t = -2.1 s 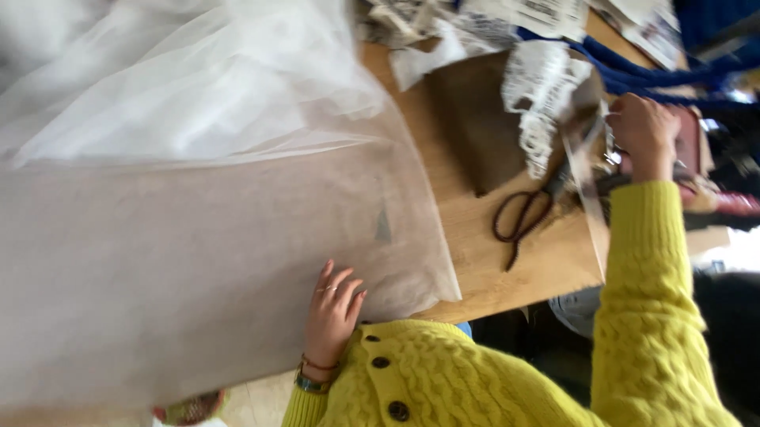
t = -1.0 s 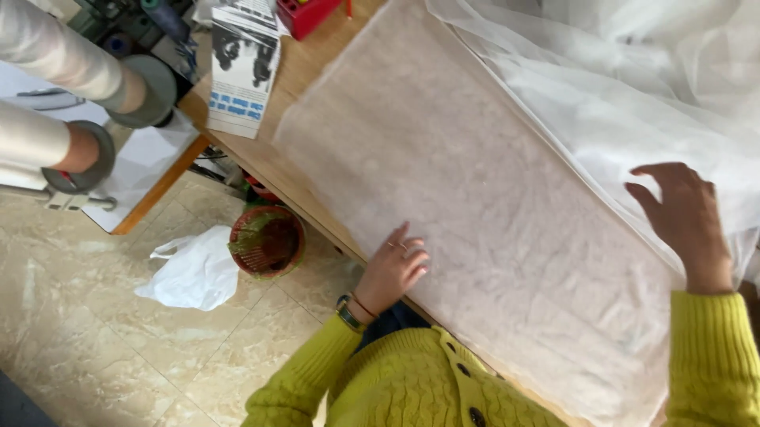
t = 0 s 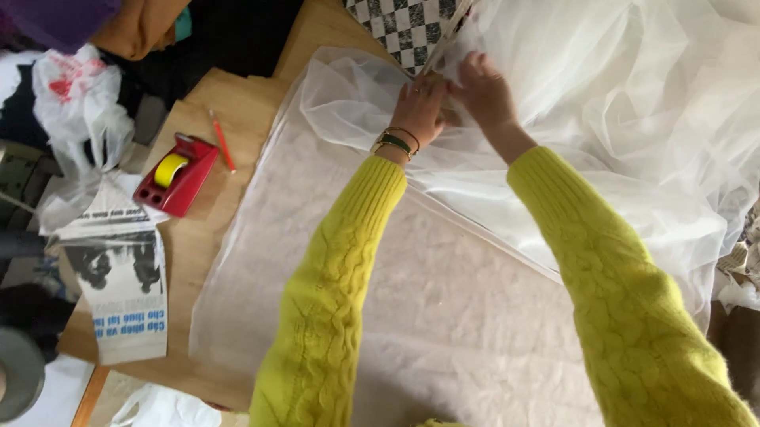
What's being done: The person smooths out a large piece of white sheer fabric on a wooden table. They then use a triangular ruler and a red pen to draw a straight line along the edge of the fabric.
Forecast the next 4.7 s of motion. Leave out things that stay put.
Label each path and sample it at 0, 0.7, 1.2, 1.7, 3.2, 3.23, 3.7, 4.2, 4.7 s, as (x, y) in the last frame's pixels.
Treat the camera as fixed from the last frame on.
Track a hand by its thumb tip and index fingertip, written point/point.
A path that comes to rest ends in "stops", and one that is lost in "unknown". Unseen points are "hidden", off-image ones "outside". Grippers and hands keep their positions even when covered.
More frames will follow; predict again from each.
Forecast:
white sheer fabric: (487, 202) (480, 228) (484, 232) (496, 228) (480, 250) (482, 250) (481, 241) (468, 231) (468, 234)
clear triangular ruler: hidden hidden hidden hidden (626, 148) (626, 148) (610, 145) (598, 144) (649, 158)
left hand: (436, 119)/(441, 83) (424, 109)/(430, 95) (593, 94)/(547, 65) (599, 118)/(564, 74) (498, 233)/(487, 229) (496, 224)/(484, 219) (503, 289)/(596, 253) (485, 247)/(507, 253) (489, 243)/(507, 248)
right hand: (492, 85)/(451, 73) (626, 196)/(622, 179) (690, 121)/(753, 116) (555, 200)/(537, 194) (521, 295)/(501, 293) (525, 293)/(505, 288) (638, 200)/(629, 173) (593, 161)/(600, 157) (655, 170)/(650, 174)

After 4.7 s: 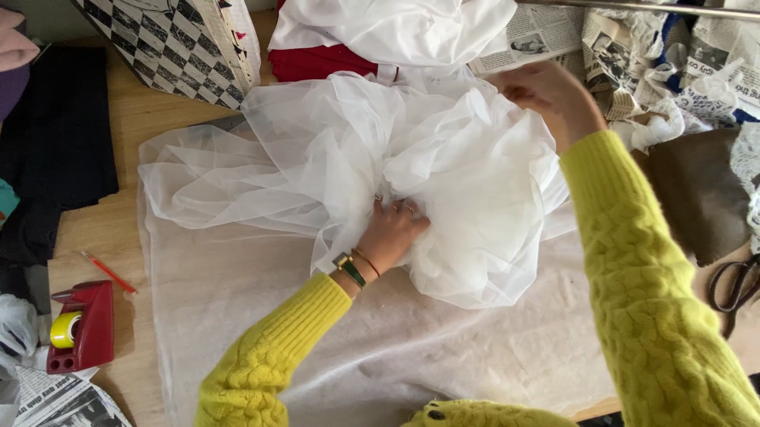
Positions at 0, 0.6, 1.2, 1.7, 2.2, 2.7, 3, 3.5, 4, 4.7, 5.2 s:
white sheer fabric: (386, 225) (407, 230) (416, 259) (416, 259) (399, 248) (403, 259) (412, 255) (412, 255) (404, 227) (381, 218) (387, 222)
clear triangular ruler: (475, 81) (748, 150) outside outside outside outside outside hidden hidden hidden hidden
left hand: (400, 227)/(418, 223) (424, 51)/(374, 11) (482, 340)/(473, 297) (477, 329)/(461, 293) (480, 282)/(458, 253) (477, 283)/(457, 256) (394, 323)/(391, 310) (258, 361)/(257, 354) (186, 231)/(186, 216) (163, 188)/(162, 187) (185, 206)/(151, 207)
right hand: (499, 82)/(499, 86) outside outside outside (554, 127)/(555, 119) (595, 133)/(626, 103) (634, 257)/(654, 228) (604, 264)/(615, 239) (595, 140)/(612, 116) (562, 127)/(568, 88) (567, 139)/(591, 102)

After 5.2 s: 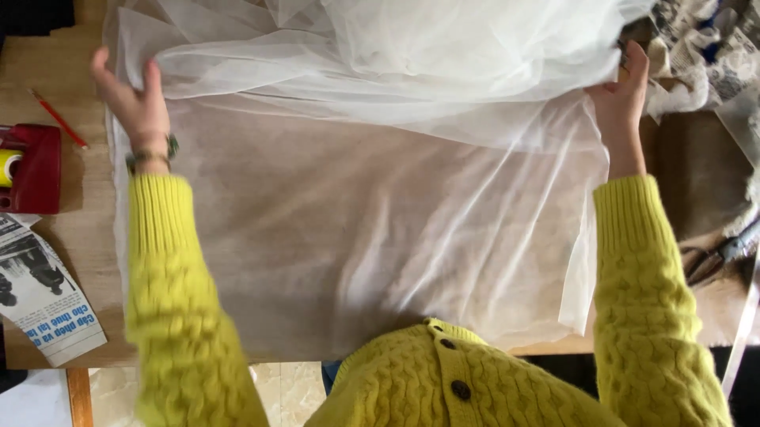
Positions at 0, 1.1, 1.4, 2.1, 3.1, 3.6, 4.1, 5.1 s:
white sheer fabric: (374, 130) (366, 182) (383, 209) (392, 149) stops
clear triangular ruler: hidden hidden hidden hidden outside (713, 197) (619, 215) (524, 365)
left hand: (149, 62)/(108, 51) (387, 295)/(373, 264) (449, 322)/(443, 294) (507, 323)/(506, 324) (521, 352)/(518, 344) (497, 337)/(497, 329) (351, 308)/(346, 302) (474, 346)/(468, 343)
right hand: (584, 84)/(623, 43) (603, 304)/(612, 299) (618, 318)/(630, 305) (613, 320)/(616, 312) outside unknown

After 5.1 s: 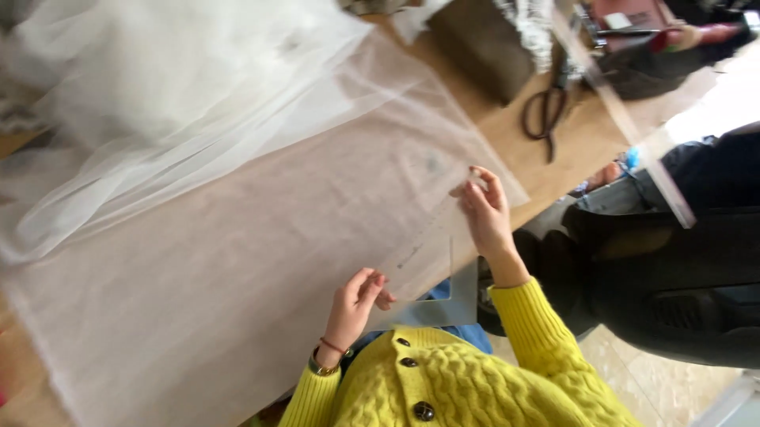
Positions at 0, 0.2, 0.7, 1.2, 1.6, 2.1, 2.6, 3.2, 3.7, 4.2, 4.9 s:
white sheer fabric: (226, 178) (226, 178) (226, 178) (226, 178) (226, 178) (240, 208) (229, 195) (228, 202) (234, 204) (239, 199) (246, 227)
clear triangular ruler: (437, 270) (462, 236) (423, 200) (446, 180) (429, 194) (406, 197) stops
left hand: (383, 282)/(388, 284) (407, 252)/(414, 257) (404, 242)/(409, 248) (426, 214)/(428, 210) (415, 230)/(418, 226) (382, 245)/(369, 241) (385, 135)/(373, 128) (384, 133)/(369, 114) (386, 135)/(369, 121) (386, 133)/(369, 116) (388, 141)/(368, 112)
right hand: (470, 186)/(474, 171) (514, 151)/(511, 139) (546, 79)/(538, 75) (514, 144)/(507, 138) (471, 98)/(464, 95) (411, 48)/(405, 47) (377, 14)/(365, 12) (366, 76)/(352, 74) (369, 61)/(353, 52) outside (409, 104)/(400, 84)

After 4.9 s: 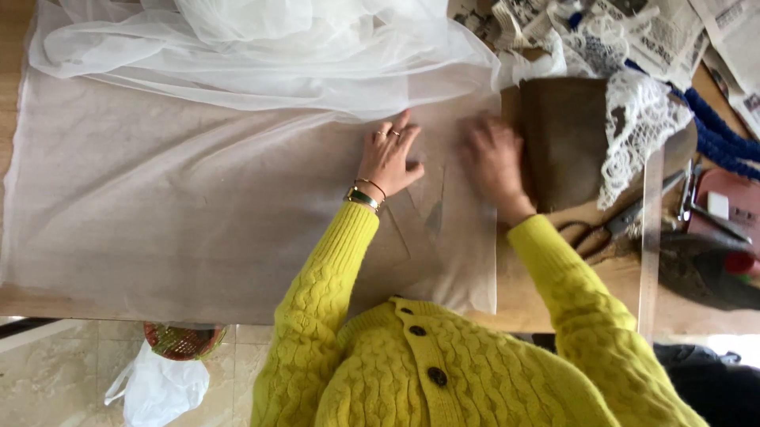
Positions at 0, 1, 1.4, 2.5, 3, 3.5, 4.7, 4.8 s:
clear triangular ruler: (400, 231) (400, 231) (395, 233) (439, 225) (452, 227) (446, 227) (449, 238) (449, 238)
left hand: (418, 169)/(418, 130) (371, 303)/(336, 267) (369, 304)/(336, 265) (390, 270)/(379, 257) (428, 238)/(429, 234) (421, 283)/(420, 282) (46, 117)/(31, 116) (35, 109)/(34, 109)
right hand: (461, 149)/(464, 125) (447, 269)/(447, 251) (433, 253)/(430, 240) (481, 255)/(489, 239) (485, 265)/(489, 250) (363, 332)/(371, 294) (198, 317)/(190, 295) (216, 319)/(212, 298)

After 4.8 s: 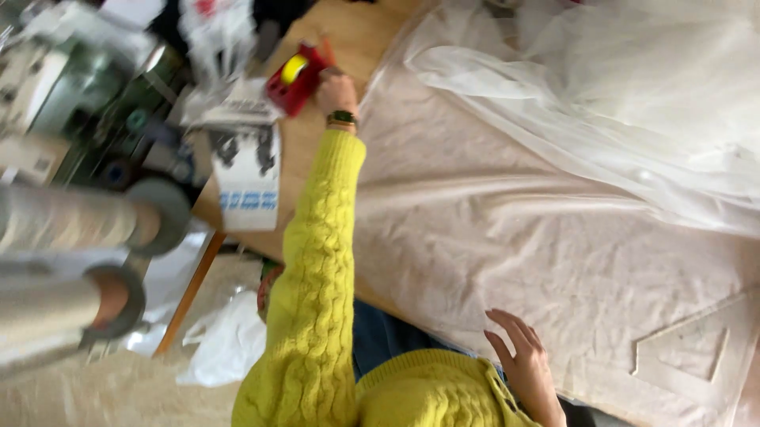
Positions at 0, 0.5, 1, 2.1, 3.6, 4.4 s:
red pen: (328, 53) (517, 134) outside outside outside outside
left hand: (334, 74)/(331, 73) (496, 161)/(492, 159) (709, 390)/(694, 385) (647, 394)/(641, 382) (661, 373)/(647, 338) (653, 380)/(643, 346)
right hand: (488, 335)/(486, 313) (539, 310)/(556, 285) (742, 379)/outside outside (758, 418)/(748, 399) outside/(745, 409)

